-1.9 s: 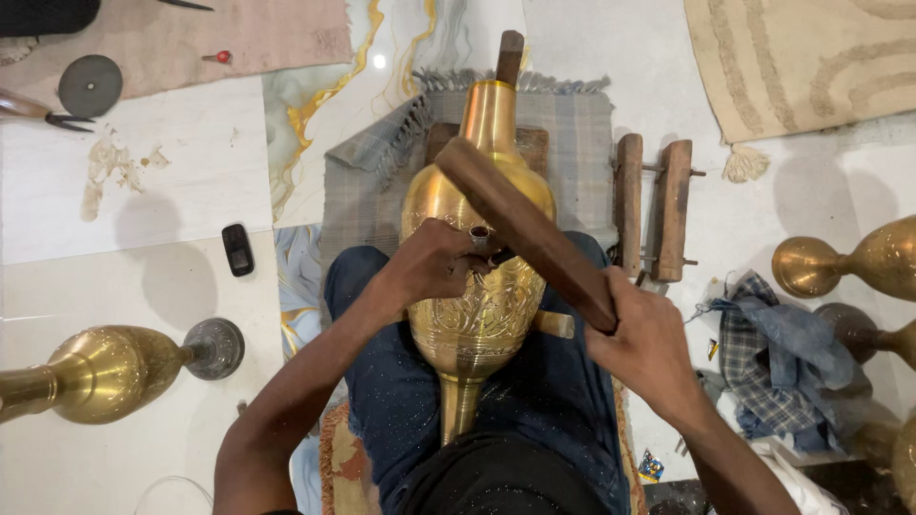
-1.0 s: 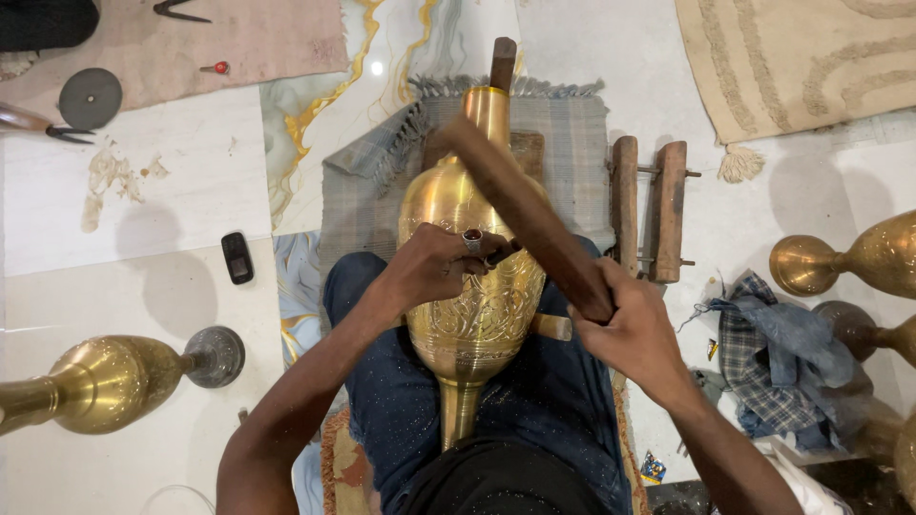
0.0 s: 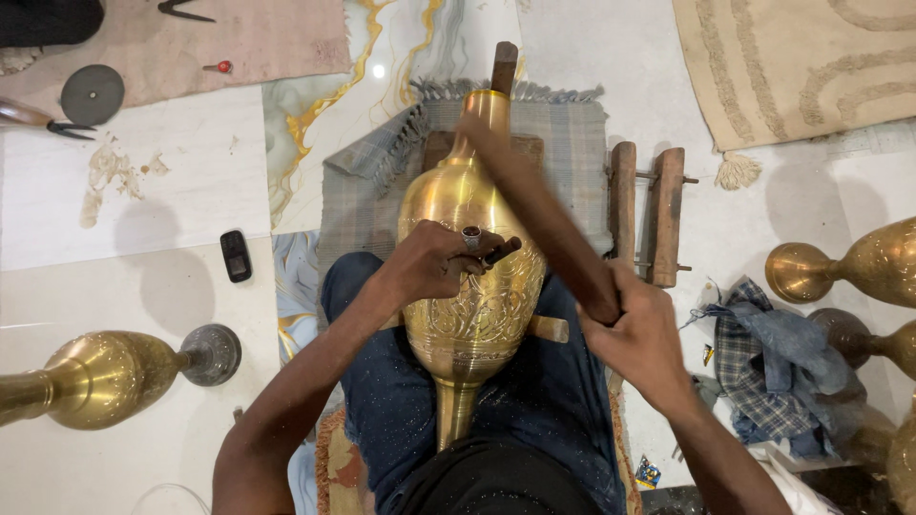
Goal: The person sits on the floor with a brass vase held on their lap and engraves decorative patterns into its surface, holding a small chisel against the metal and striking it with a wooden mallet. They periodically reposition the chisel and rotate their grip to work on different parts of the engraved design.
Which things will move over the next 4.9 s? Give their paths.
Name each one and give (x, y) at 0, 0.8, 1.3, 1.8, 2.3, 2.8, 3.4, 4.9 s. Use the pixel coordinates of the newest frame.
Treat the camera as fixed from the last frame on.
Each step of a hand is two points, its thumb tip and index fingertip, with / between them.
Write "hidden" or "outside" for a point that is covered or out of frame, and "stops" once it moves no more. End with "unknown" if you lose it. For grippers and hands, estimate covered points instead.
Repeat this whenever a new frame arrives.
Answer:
long wooden mallet stick: (540, 217) (564, 207) (581, 200) (580, 211) (600, 205) (602, 214) (622, 228) (676, 242)
small dark metal chisel: (497, 255) (510, 250) (518, 247) (522, 247) (526, 247) (527, 246) (527, 250) (523, 254)
left hand: (457, 262)/(499, 240) (478, 258)/(515, 237) (478, 257)/(521, 233) (482, 258)/(506, 247) (483, 257)/(503, 249) (489, 257)/(505, 249) (489, 256)/(508, 246) (491, 257)/(521, 247)
right hand: (587, 311)/(593, 288) (587, 303)/(602, 278) (598, 298)/(619, 277) (602, 309)/(612, 276) (606, 307)/(623, 281) (590, 310)/(606, 272) (585, 319)/(599, 300) (591, 317)/(611, 303)

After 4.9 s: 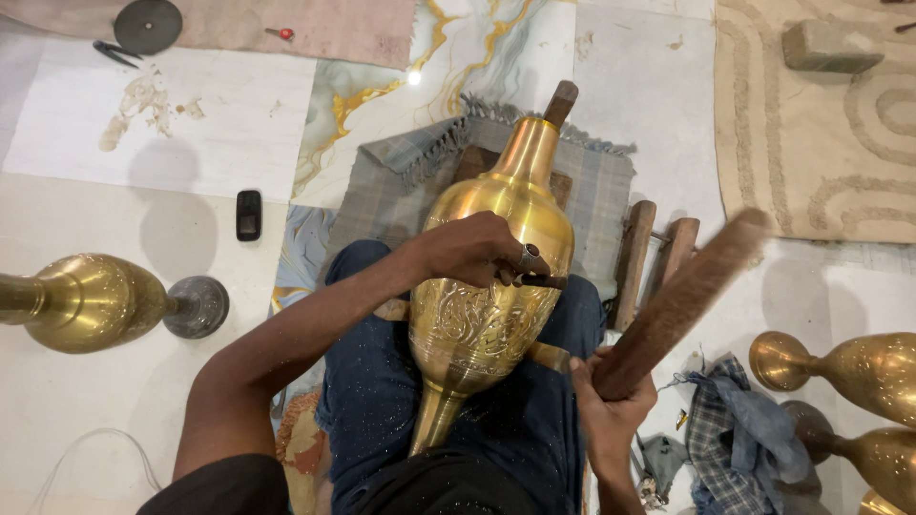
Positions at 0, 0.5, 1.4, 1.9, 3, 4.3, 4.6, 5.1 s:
long wooden mallet stick: (681, 303) (606, 320) (570, 350) (568, 359) (581, 352) (520, 398) (522, 390) (542, 385)
small dark metal chisel: (535, 280) (466, 232) (292, 311) (360, 243) hidden hidden hidden hidden
left hand: (503, 276)/(535, 273) (490, 219)/(499, 235) (314, 301)/(291, 291) (391, 252)/(389, 242) (454, 165)/(482, 183) (456, 174)/(491, 179) (447, 175)/(476, 192) (453, 194)/(479, 207)
right hand: (586, 357)/(607, 348) (563, 392)/(586, 373) (535, 392)/(541, 388) (533, 393)/(538, 388) (546, 387)/(550, 385) (481, 395)/(471, 387) (478, 388)/(458, 382) (505, 405)/(521, 391)

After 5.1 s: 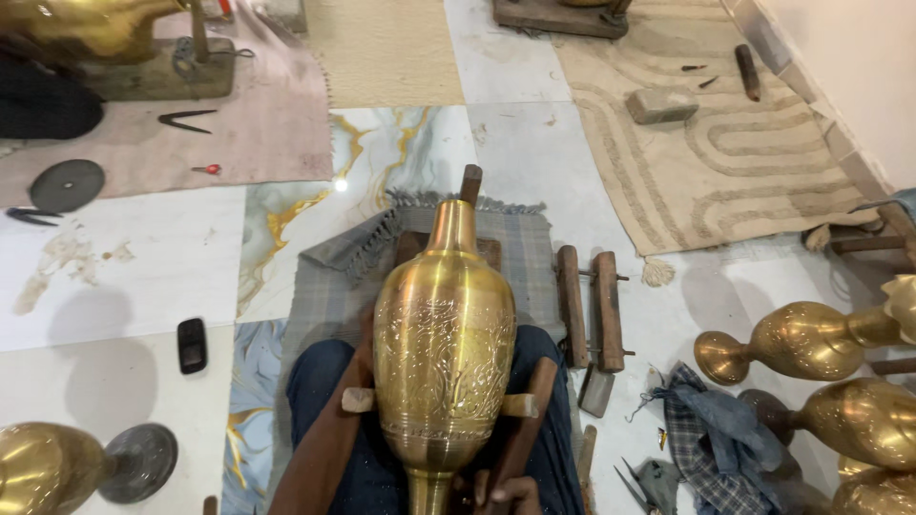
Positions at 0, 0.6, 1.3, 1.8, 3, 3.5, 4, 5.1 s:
long wooden mallet stick: (522, 436) (522, 455) (514, 430) (516, 432) (545, 430) (540, 419) (562, 405) (559, 390)
small dark metal chisel: hidden hidden hidden (318, 380) (488, 340) (502, 367) stops
left hand: (398, 278)/(425, 284) (406, 272)/(437, 273) (382, 265)/(406, 277) (328, 361)/(325, 346) (470, 358)/(506, 322) (463, 372)/(521, 353) (470, 376)/(511, 364) (465, 375)/(492, 359)
right hand: (493, 468)/(505, 449) (506, 478)/(478, 464) (455, 460)/(441, 453) (452, 460)/(437, 453) (508, 493)/(527, 467) (523, 489)/(540, 469) (551, 482)/(571, 461) (549, 472)/(563, 443)

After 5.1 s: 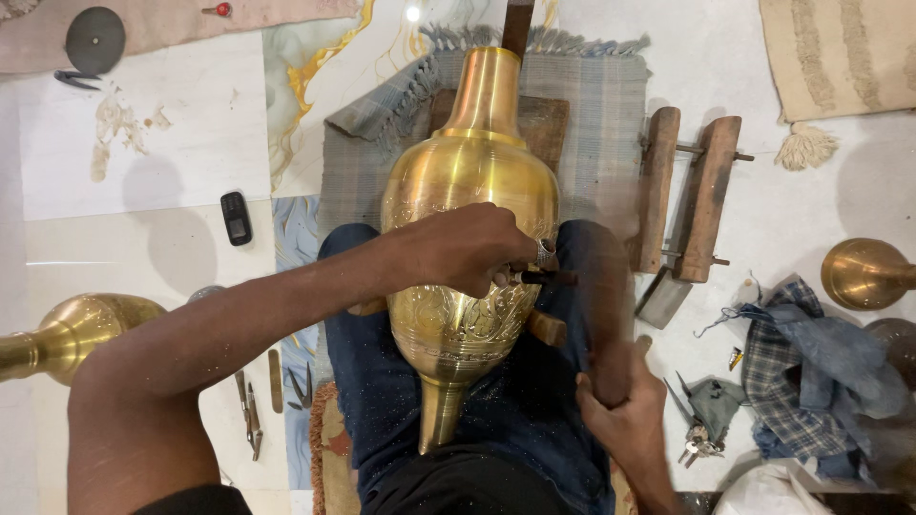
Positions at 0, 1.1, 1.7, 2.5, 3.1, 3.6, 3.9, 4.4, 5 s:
long wooden mallet stick: (611, 298) (592, 270) (597, 226) (546, 231) (547, 208) (537, 210) (565, 178) (526, 203) (579, 139)
small dark metal chisel: (544, 278) (525, 269) (520, 266) (510, 260) (511, 256) (506, 255) (509, 252) (500, 252) (502, 244)
left hand: (493, 278)/(526, 263) (476, 277)/(526, 258) (466, 282)/(526, 248) (464, 288)/(493, 259) (469, 282)/(488, 260) (467, 287)/(486, 265) (463, 289)/(490, 251) (463, 285)/(475, 266) (459, 278)/(491, 228)
right hand: (581, 379)/(604, 354) (602, 374)/(613, 334) (607, 333)/(624, 315) (615, 343)/(619, 310) (614, 319)/(624, 282) (610, 319)/(622, 282) (619, 299)/(636, 271) (610, 319)/(620, 282) (603, 288)/(628, 268)

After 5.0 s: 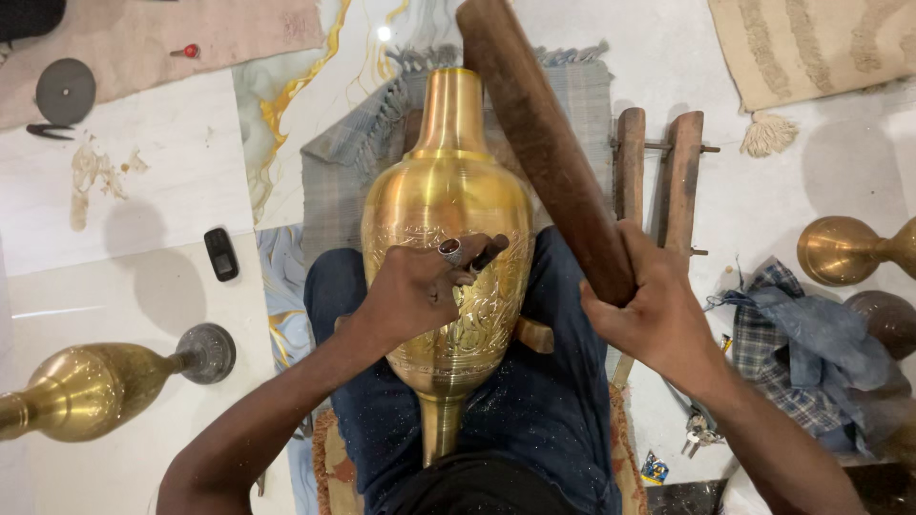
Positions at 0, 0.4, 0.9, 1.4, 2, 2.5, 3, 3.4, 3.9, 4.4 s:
long wooden mallet stick: (547, 150) (491, 209) (487, 213) (484, 210) (493, 161) (484, 150) (466, 179) (472, 160) (458, 156) (455, 172)
small dark metal chisel: (485, 256) (479, 258) (480, 258) (478, 257) (475, 246) (473, 246) (475, 240) stops
left hand: (447, 294)/(473, 242) (445, 287)/(466, 251) (450, 299)/(460, 276) (448, 292)/(453, 269) (449, 290)/(463, 241) (447, 281)/(466, 231) (449, 271)/(462, 252) (452, 273)/(462, 255) (449, 264)/(468, 238) (442, 262)/(461, 218)
right hand: (585, 291)/(607, 270) (584, 307)/(587, 268) (588, 301)/(587, 264) (588, 295)/(587, 258) (579, 273)/(592, 248) (582, 278)/(584, 248) (576, 277)/(572, 244) (578, 275)/(586, 246) (577, 268)/(584, 236) (573, 274)/(575, 248)

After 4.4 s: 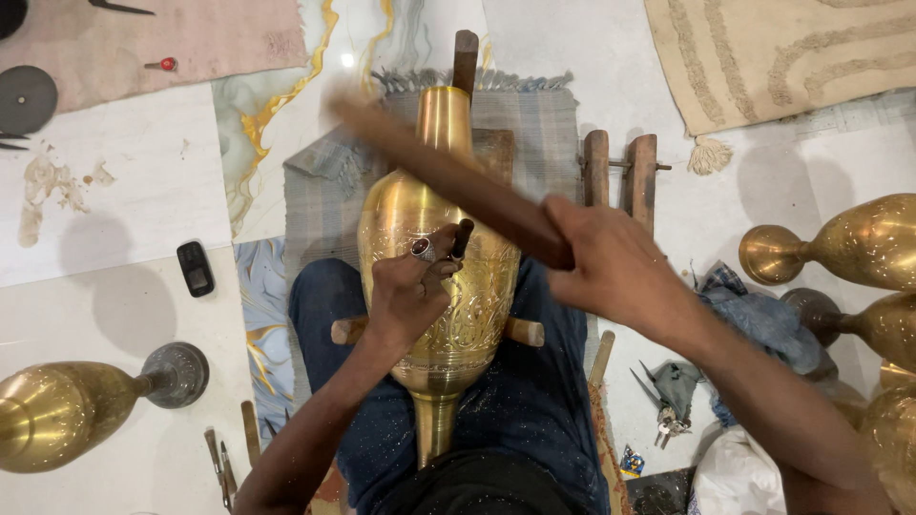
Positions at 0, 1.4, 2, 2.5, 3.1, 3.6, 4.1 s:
long wooden mallet stick: (451, 180) (422, 188) (415, 191) (406, 193) (404, 194) (395, 184) (390, 187)
small dark metal chisel: (459, 242) (445, 240) (437, 242) stops
left hand: (431, 269)/(450, 226) (427, 259)/(441, 228) (420, 257)/(429, 223) (418, 256)/(429, 235) stops
right hand: (561, 272)/(562, 248) (548, 259)/(540, 221) (541, 265)/(530, 215) (541, 265)/(530, 219) (529, 259)/(521, 220) (527, 261)/(512, 204) (520, 256)/(512, 210)

